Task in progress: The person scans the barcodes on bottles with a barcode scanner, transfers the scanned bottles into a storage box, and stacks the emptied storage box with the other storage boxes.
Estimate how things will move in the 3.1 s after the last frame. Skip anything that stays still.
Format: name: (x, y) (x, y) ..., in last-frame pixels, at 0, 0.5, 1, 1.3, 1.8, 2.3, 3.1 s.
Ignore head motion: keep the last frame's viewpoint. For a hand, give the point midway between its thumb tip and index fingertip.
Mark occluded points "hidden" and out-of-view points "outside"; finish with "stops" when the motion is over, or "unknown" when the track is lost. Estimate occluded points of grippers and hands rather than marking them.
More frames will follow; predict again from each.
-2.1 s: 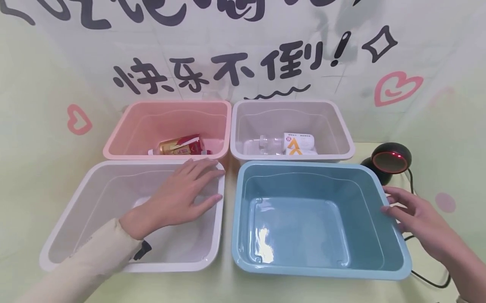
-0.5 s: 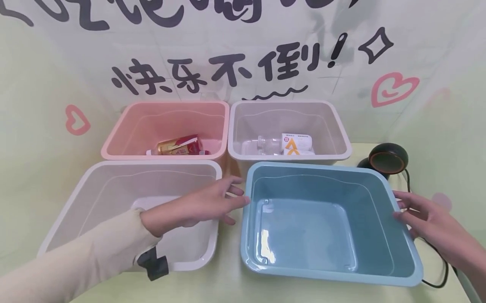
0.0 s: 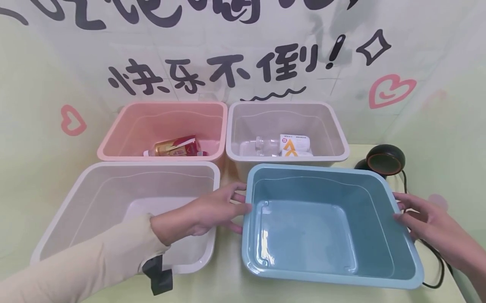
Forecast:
blue plastic storage box: (328, 224) (342, 227) (343, 227) (342, 225) (333, 216) (331, 210) (299, 196)
left hand: (246, 198) (252, 197) (243, 192) (235, 190) (222, 180) (208, 171) (166, 157)
right hand: (383, 206) (400, 209) (408, 206) (414, 199) (414, 191) (423, 181) unknown

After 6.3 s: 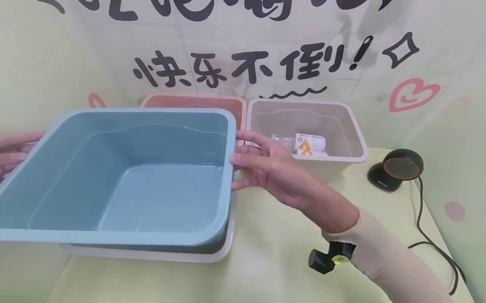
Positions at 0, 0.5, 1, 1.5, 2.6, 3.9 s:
blue plastic storage box: (131, 177) (136, 185) (141, 188) (145, 190) (154, 198) (159, 200)
right hand: (223, 146) (225, 160) (227, 166) (226, 169) (228, 179) (246, 190)

